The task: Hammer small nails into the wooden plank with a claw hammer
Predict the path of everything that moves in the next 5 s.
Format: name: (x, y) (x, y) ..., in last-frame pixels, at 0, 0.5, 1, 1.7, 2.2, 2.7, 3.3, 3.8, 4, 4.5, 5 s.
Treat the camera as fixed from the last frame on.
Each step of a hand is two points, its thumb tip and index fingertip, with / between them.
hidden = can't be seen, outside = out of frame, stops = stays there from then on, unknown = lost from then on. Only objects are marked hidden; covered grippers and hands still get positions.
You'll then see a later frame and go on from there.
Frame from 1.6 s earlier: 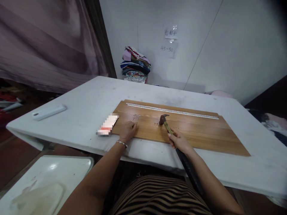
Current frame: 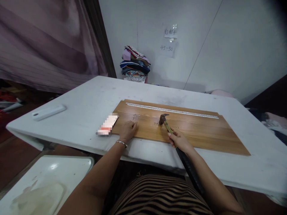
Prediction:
left hand: (136, 123)/(135, 128) (136, 123)/(135, 128) (136, 123)/(135, 128) (137, 123)/(135, 128) (137, 123)/(135, 128) (137, 122)/(135, 128) (135, 123)/(136, 125) (143, 127)/(144, 127) (143, 128)/(146, 125) stops

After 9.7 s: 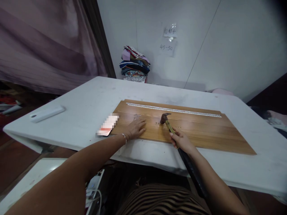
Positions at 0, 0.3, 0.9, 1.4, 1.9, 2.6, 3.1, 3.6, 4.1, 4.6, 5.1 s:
left hand: (145, 129)/(146, 124) (144, 129)/(146, 124) (143, 128)/(144, 127) (142, 127)/(140, 130) (142, 127)/(140, 130) (144, 126)/(138, 131) (142, 125)/(138, 131) (137, 123)/(138, 125) (138, 122)/(136, 128) stops

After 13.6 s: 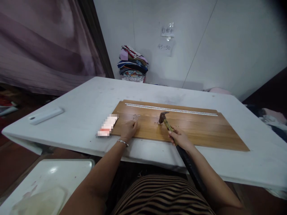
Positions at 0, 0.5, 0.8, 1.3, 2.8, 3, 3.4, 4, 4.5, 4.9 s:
claw hammer with yellow and black handle: (179, 150) (179, 150) (179, 150) (179, 149) (177, 148) (174, 148) (148, 137) (136, 145) stops
left hand: (137, 122)/(135, 128) (137, 122)/(135, 128) (137, 122)/(135, 128) (137, 122)/(135, 128) (160, 120)/(162, 125) (170, 121)/(168, 124) (158, 116)/(156, 115) (153, 126)/(156, 125) stops
right hand: (167, 132)/(165, 127) (167, 133)/(165, 127) (167, 132)/(165, 127) (167, 132)/(165, 127) (166, 132)/(163, 124) (162, 128)/(160, 122) (180, 125)/(179, 121) (193, 125)/(193, 125) stops

